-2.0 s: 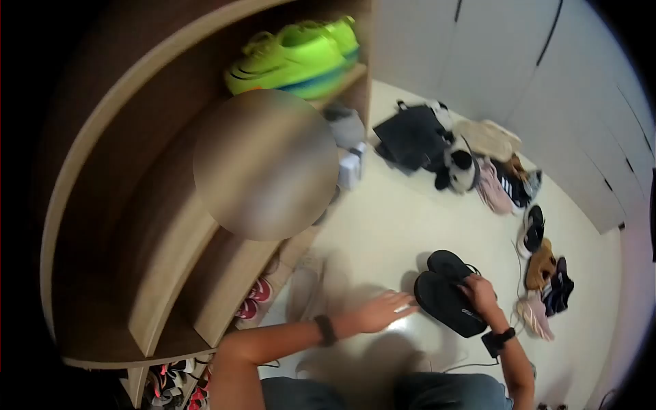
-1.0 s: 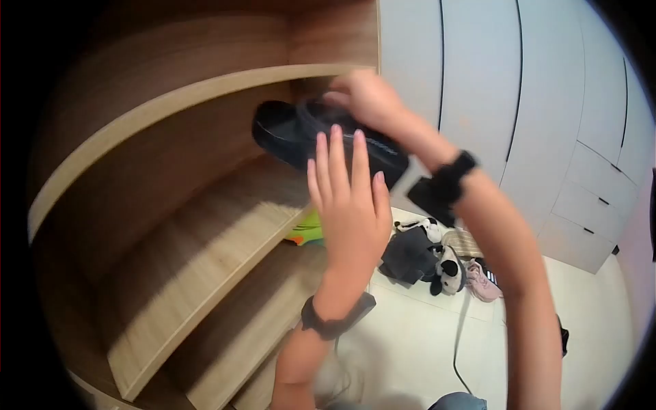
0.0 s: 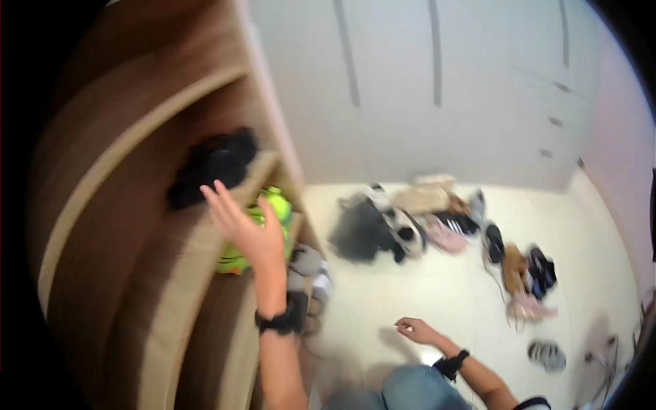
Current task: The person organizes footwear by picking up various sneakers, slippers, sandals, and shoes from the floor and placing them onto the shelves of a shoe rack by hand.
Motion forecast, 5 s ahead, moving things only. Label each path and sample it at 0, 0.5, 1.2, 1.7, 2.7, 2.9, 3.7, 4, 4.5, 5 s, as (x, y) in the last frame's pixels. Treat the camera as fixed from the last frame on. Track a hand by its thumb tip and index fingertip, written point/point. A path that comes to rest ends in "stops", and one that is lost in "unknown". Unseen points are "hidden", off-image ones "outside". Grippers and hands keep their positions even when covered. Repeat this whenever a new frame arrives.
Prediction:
pink sneaker: (529, 309) (529, 309) (500, 316) (394, 350) stops
beige flat shoe: (329, 383) (329, 383) (331, 374) (324, 373) (338, 368) (324, 359) (365, 359) stops
left hand: (262, 197)/(220, 179) (345, 353)/(349, 331) (345, 375)/(347, 358) (340, 407)/(338, 392) (338, 379)/(334, 381) (335, 373)/(331, 376) (317, 366)/(315, 363) (304, 384)/(296, 374) (283, 396)/(281, 389) outside
right hand: (398, 330)/(396, 326) (490, 330)/(498, 318) (486, 337)/(490, 329) (419, 376)/(413, 370) (408, 380)/(402, 373) stops

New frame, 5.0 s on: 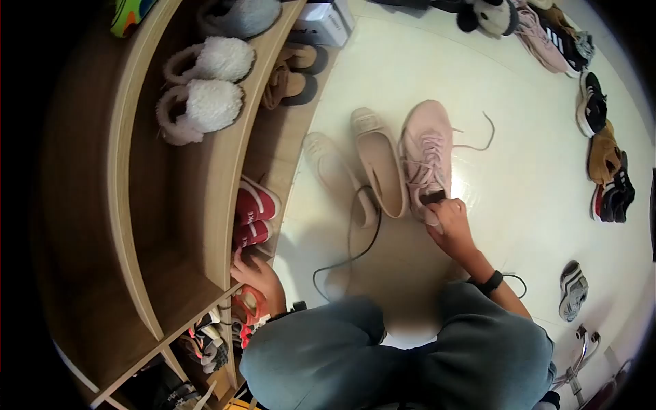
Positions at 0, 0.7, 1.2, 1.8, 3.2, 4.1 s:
pink sneaker: (427, 158) (417, 148) (418, 147) (415, 162) (420, 153) (415, 159)
pink sneaker: (539, 39) (539, 39) (539, 39) (539, 39) (497, 133) (469, 163)
left hand: (252, 258)/(237, 250) (362, 249)/(362, 242) (292, 298)/(289, 297) (291, 277)/(293, 278) (437, 209)/(452, 191) (414, 220)/(419, 212)
right hand: (431, 227)/(430, 207) (446, 211)/(441, 203) (454, 212)/(455, 192) (537, 72)/(542, 53) (522, 143)/(508, 120) (460, 228)/(465, 205)

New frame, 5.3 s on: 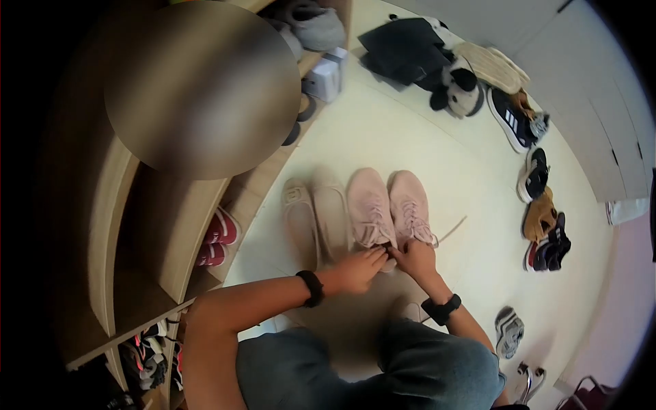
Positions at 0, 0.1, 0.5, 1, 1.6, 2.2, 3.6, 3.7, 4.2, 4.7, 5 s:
pink sneaker: (371, 212) (371, 212) (387, 186) (283, 158) (130, 97) (130, 70) (123, 72) stops
pink sneaker: (411, 212) (409, 211) (423, 188) (328, 94) (166, 17) (180, 9) stops
tan fur-lined shoe: (539, 215) (539, 215) (539, 215) (539, 215) (539, 215) (539, 215) (461, 228) (434, 227) (415, 232) (402, 196) (376, 160)
left hand: (367, 274)/(384, 254) (366, 275)/(383, 255) (377, 253)/(398, 227) (334, 302)/(351, 298) (142, 135)/(92, 113) (144, 58)/(86, 74) (331, 272)/(350, 257) (367, 253)/(384, 243) (390, 267)/(408, 261) (392, 227)/(402, 223) (388, 190)/(389, 187)
right hand: (392, 250)/(403, 255) (393, 252)/(404, 252) (424, 228)/(436, 227) (405, 242)/(441, 233) (143, 20)/(161, 11) (222, 55)/(193, 15) (432, 261)/(439, 249) (411, 271)/(412, 260) (487, 274)/(497, 266) (504, 177)/(511, 165) (483, 131)/(486, 121)

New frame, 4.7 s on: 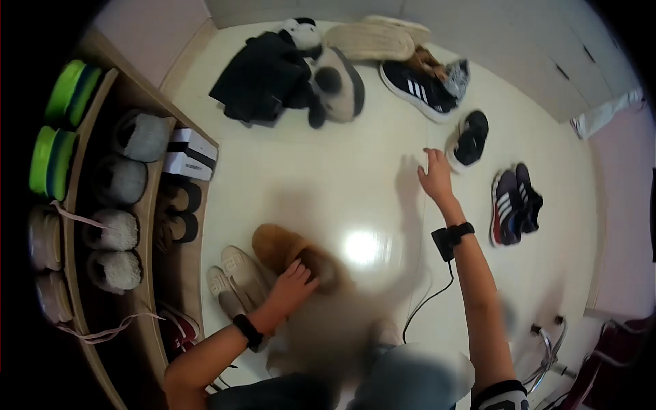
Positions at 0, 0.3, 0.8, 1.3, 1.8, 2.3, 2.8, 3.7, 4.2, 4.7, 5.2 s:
tan fur-lined shoe: (297, 258) (250, 221) (270, 202) (289, 178) (292, 173) (290, 194) (268, 240) (251, 252) (226, 269) (169, 317) (178, 378)
tan fur-lined shoe: (428, 63) (428, 63) (428, 63) (422, 60) (420, 77) (436, 119) (353, 179) (289, 211) (279, 208) (201, 232) (183, 303)
left hand: (304, 289)/(314, 279) (293, 245)/(295, 240) (314, 219)/(314, 214) (307, 218)/(311, 215) (308, 216)/(310, 214) (308, 227)/(307, 225) (292, 268)/(296, 253) (296, 289)/(296, 282) (266, 294)/(264, 275) (180, 326)/(164, 309) (120, 339)/(89, 306)
right hand: (422, 169)/(426, 151) (378, 126)/(379, 111) (390, 119)/(389, 109) (425, 83)/(426, 73) (409, 98)/(422, 98) (438, 139)/(430, 128) (371, 218)/(356, 206) (292, 268)/(310, 247) (274, 242)/(292, 228) (221, 287)/(246, 266) (223, 359)/(236, 338)

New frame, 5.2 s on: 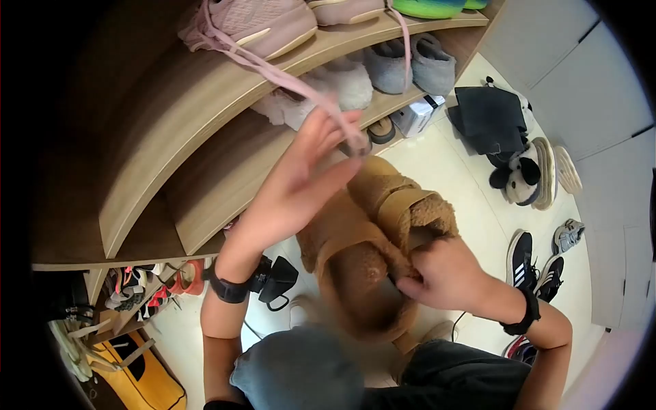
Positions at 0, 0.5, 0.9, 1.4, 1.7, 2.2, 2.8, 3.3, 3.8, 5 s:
tan fur-lined shoe: (354, 264) (248, 230) (237, 217) (215, 210) (213, 214) (205, 185) (219, 175) (219, 172) (212, 173) (212, 173)
tan fur-lined shoe: (405, 210) (288, 166) (269, 162) (249, 160) (243, 161) (237, 153) (254, 151) (254, 142) stops
black sneaker with white stripes: (521, 260) (521, 260) (521, 260) (521, 260) (521, 260) (521, 260) (521, 260) (521, 260) (528, 261) (428, 269)
black sneaker with white stripes: (549, 279) (549, 279) (549, 279) (549, 279) (549, 279) (549, 279) (549, 279) (549, 279) (549, 279) (470, 261)
left hand: (343, 166)/(337, 94) (213, 104)/(246, 51) (224, 239)/(205, 200) (230, 226)/(214, 221) (243, 235)/(232, 238) (205, 176)/(194, 171) (210, 171)/(200, 162) (217, 166)/(196, 152) (333, 251)/(343, 232) (353, 264)/(341, 268)
right hand: (401, 282)/(427, 275) (284, 229)/(303, 216) (249, 210)/(262, 206) (214, 197)/(227, 191) (221, 201)/(235, 192) (237, 184)/(237, 169) (289, 175)/(273, 155) (505, 267)/(506, 253) (524, 273)/(539, 275) (446, 301)/(458, 287)

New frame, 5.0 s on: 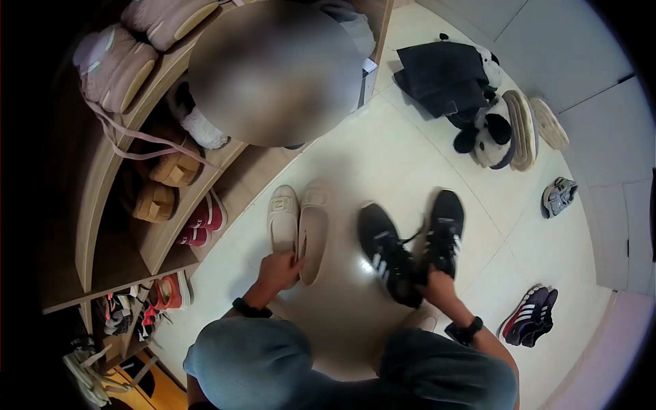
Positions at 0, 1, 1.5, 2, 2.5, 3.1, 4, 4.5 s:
beige flat shoe: (283, 228) (289, 251) (289, 251) (289, 251) (289, 251) (289, 251) hidden hidden
black sneaker with white stripes: (390, 254) (369, 250) (369, 239) (368, 238) (353, 237) (260, 226) (213, 224) (62, 257)
black sneaker with white stripes: (442, 238) (404, 210) (403, 212) (404, 209) (376, 167) (280, 178) (249, 34) (43, 183)
left hand: (302, 260)/(292, 265) (328, 246)/(332, 241) (373, 269)/(371, 252) (376, 267)/(370, 261) (340, 262)/(329, 254) (240, 270)/(237, 254) (262, 352)/(280, 379) (85, 335)/(66, 319)
right hand: (416, 287)/(429, 270) (396, 266)/(413, 243) (391, 258)/(412, 246) (395, 255)/(412, 243) (407, 238)/(416, 225) (286, 218)/(288, 207) (398, 380)/(463, 69) (47, 244)/(53, 240)

